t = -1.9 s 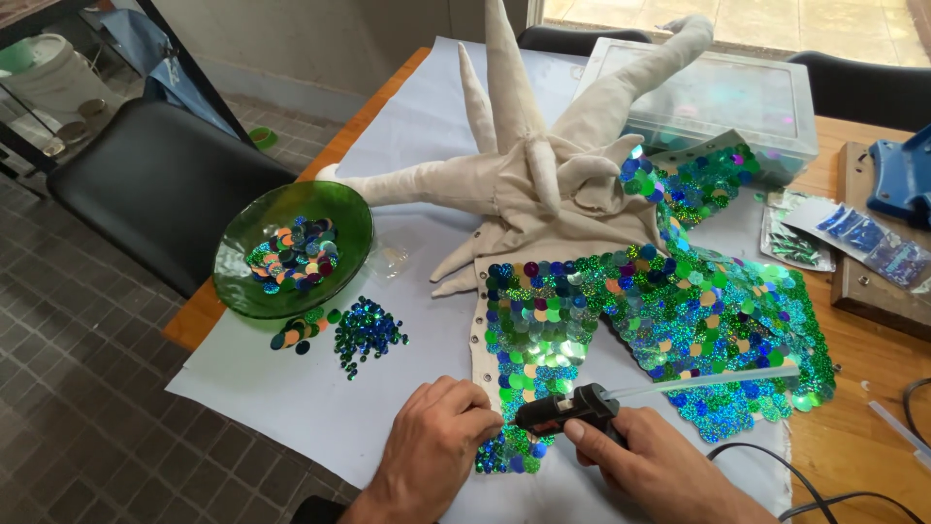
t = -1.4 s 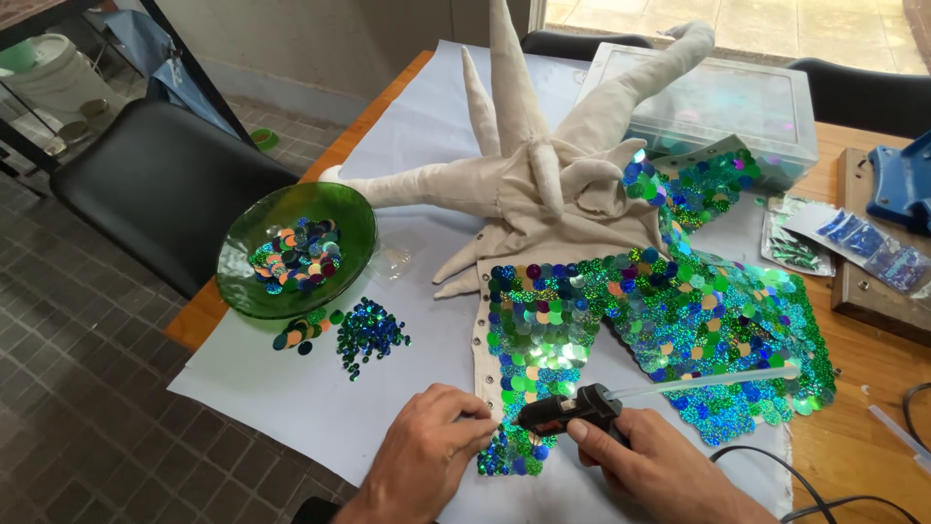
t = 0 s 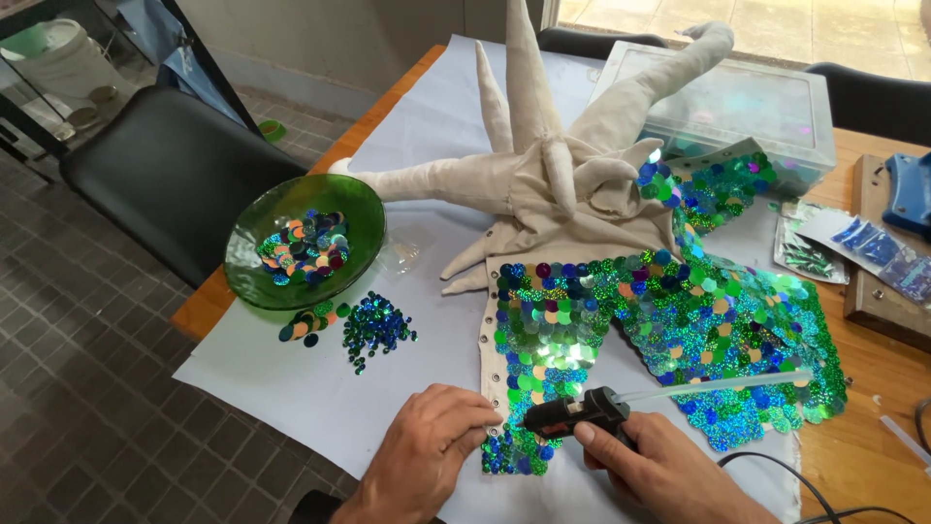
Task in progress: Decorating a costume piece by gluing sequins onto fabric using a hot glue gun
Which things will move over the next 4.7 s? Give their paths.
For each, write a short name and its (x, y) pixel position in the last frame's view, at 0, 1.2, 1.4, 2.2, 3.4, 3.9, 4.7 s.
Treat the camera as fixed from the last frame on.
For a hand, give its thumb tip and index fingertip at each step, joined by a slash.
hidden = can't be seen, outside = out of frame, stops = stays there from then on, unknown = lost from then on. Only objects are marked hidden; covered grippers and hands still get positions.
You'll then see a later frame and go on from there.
black hot glue gun: (579, 415) (576, 416) (574, 417) (579, 414) (522, 487) (501, 482) (544, 469)
left hand: (490, 429)/(500, 410) (500, 423)/(493, 426) (504, 425)/(495, 424) (497, 420)/(486, 416) (494, 418)/(468, 389) (473, 387)/(471, 391) (474, 405)/(476, 413)
right hand: (575, 426)/(599, 475) (573, 430)/(597, 473) (574, 430)/(596, 474) (578, 427)/(596, 470) (528, 473)/(527, 469) (515, 470)/(521, 463) (558, 472)/(542, 454)

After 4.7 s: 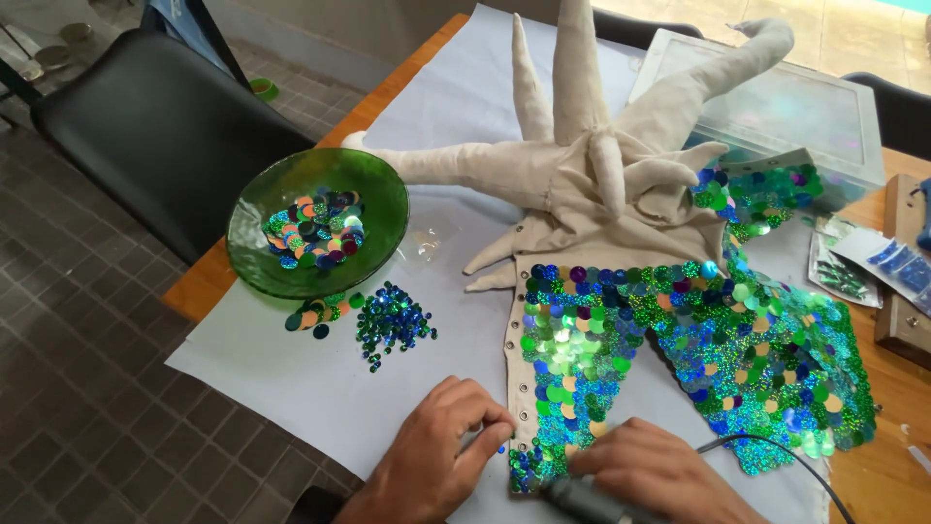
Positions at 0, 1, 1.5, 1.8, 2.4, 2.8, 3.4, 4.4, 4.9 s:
black hot glue gun: (594, 504) (610, 444) (602, 439) (598, 436) (597, 439) (595, 438) (588, 451) (686, 487) hidden
left hand: (510, 424)/(509, 431) (515, 434)/(512, 449) (521, 443)/(517, 446) (524, 440)/(516, 446) (520, 437)/(516, 446) (519, 437)/(517, 442) (520, 435)/(520, 441) (530, 439)/(525, 438) (530, 440)/(510, 425)
right hand: (614, 511)/(588, 484) (603, 448)/(631, 499) (593, 441)/(626, 504) (584, 441)/(630, 495) (575, 452)/(625, 492) (580, 446)/(638, 494) (573, 470)/(623, 493) (623, 494)/(606, 466) outside

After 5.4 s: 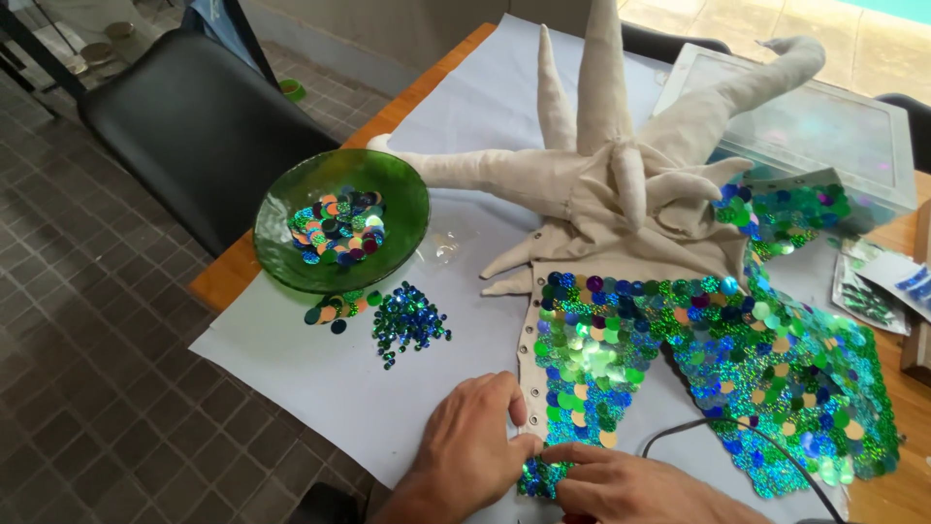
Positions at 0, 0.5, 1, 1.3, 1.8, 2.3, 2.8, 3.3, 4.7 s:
left hand: (538, 443)/(515, 423) (533, 445)/(513, 425) (538, 444)/(516, 425) (544, 454)/(501, 415) (543, 437)/(507, 421) (517, 465)/(535, 456) (533, 475)/(544, 458) (525, 474)/(540, 459) (525, 470)/(550, 451)
right hand: (557, 519)/(588, 515) (557, 511)/(578, 503) (574, 506)/(598, 507) (570, 504)/(571, 499) (557, 510)/(579, 504) (600, 494)/(608, 509) (658, 493)/(652, 440) (649, 485)/(632, 446) (656, 481)/(653, 453)

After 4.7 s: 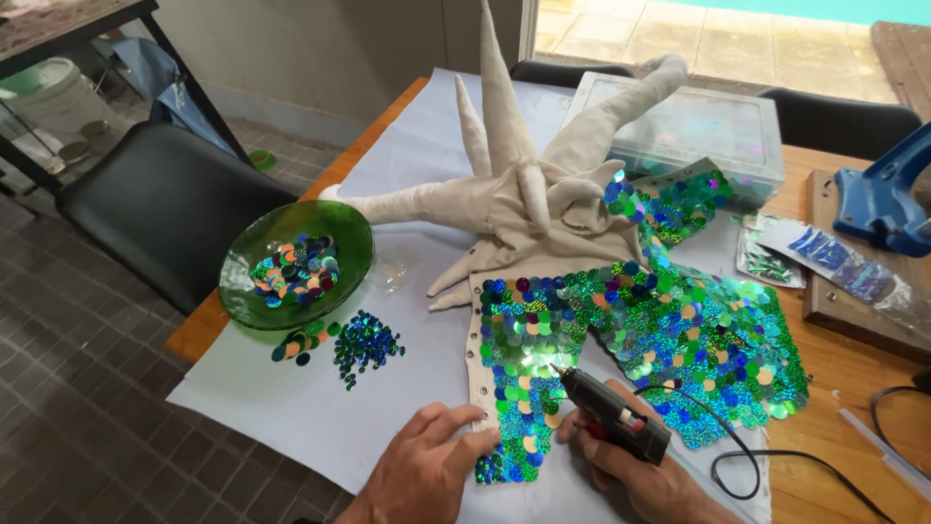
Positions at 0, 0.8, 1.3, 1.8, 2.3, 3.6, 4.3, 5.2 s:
black hot glue gun: (614, 413) (617, 410) (593, 431) (587, 421) (600, 415) (576, 428) (546, 417) (553, 410)
left hand: (474, 453)/(492, 431) (535, 391)/(538, 387) (618, 517)/outside (669, 494)/(695, 472) (557, 462)/(569, 433) (454, 477)/(445, 483) (486, 420)/(481, 416) (488, 419)/(486, 423)
right hand: (581, 440)/(580, 418) (587, 449)/(587, 418) (566, 448)/(564, 431) (578, 427)/(555, 433) (575, 438)/(561, 407) (564, 449)/(577, 435) (532, 430)/(590, 447) (544, 410)/(578, 456)

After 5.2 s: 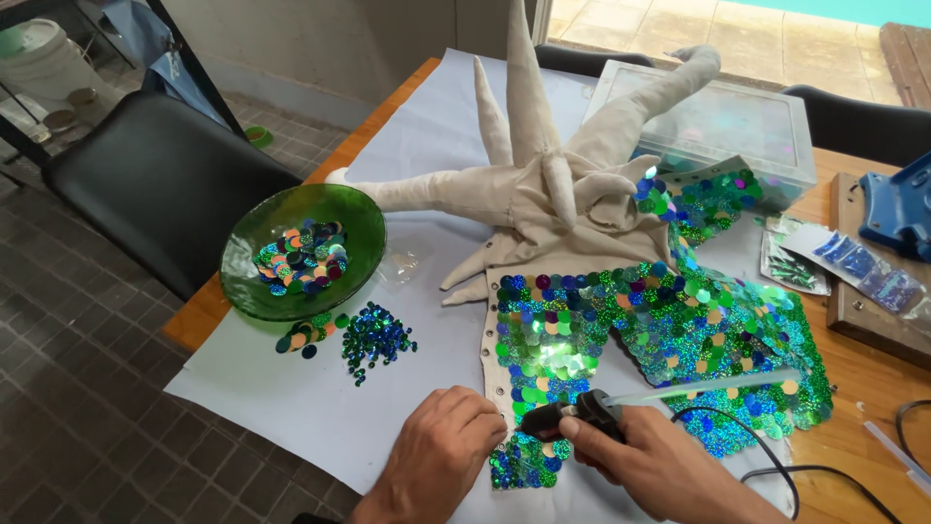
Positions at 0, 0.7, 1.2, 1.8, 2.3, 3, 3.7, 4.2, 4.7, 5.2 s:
black hot glue gun: (572, 419) (595, 429) (620, 417) (619, 420) (621, 418) (618, 427) (612, 422) (615, 419) stops
left hand: (502, 426)/(501, 430) (500, 434)/(506, 433) (495, 445)/(506, 440) (460, 447)/(493, 429) (394, 375)/(393, 360) (387, 323)/(395, 346) (373, 421)/(387, 457) (383, 397)/(409, 389) (376, 367)/(403, 333) (422, 378)/(428, 370)
right hand: (562, 419)/(596, 468) (589, 436)/(604, 484) (618, 419)/(607, 464) (622, 421)/(607, 443) (628, 420)/(610, 421) (625, 428)/(604, 426) (618, 420)/(602, 422) (616, 419)/(598, 436) (627, 426)/(609, 421) (627, 429)/(607, 425)

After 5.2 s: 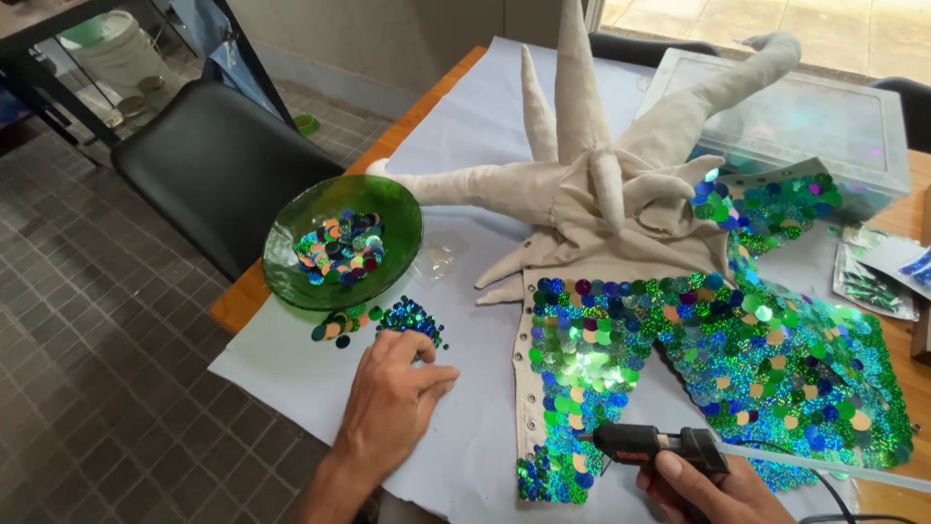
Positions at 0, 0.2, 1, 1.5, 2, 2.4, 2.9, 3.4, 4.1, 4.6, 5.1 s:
black hot glue gun: (658, 447) (654, 446) (580, 453) (571, 449) (570, 448) (590, 447) (600, 447) (617, 450) (622, 453) (629, 448) (647, 424)
left hand: (451, 382)/(457, 374) (451, 378)/(449, 382) (516, 447)/(514, 445) (517, 450)/(511, 445) (518, 449)/(512, 445) (524, 456)/(520, 455) (526, 454)/(524, 445) (481, 449)/(523, 446) (475, 445)/(517, 435) (436, 416)/(417, 408) (363, 401)/(367, 398)
right hand: (666, 454)/(643, 446) (659, 449)/(640, 456) (569, 459)/(640, 497) (555, 451)/(633, 496) (554, 450)/(620, 487) (579, 441)/(617, 508) (589, 446)/(621, 515) (609, 450)/(638, 510) (614, 452)/(646, 516) (623, 446)/(642, 507) (651, 438)/(632, 461)

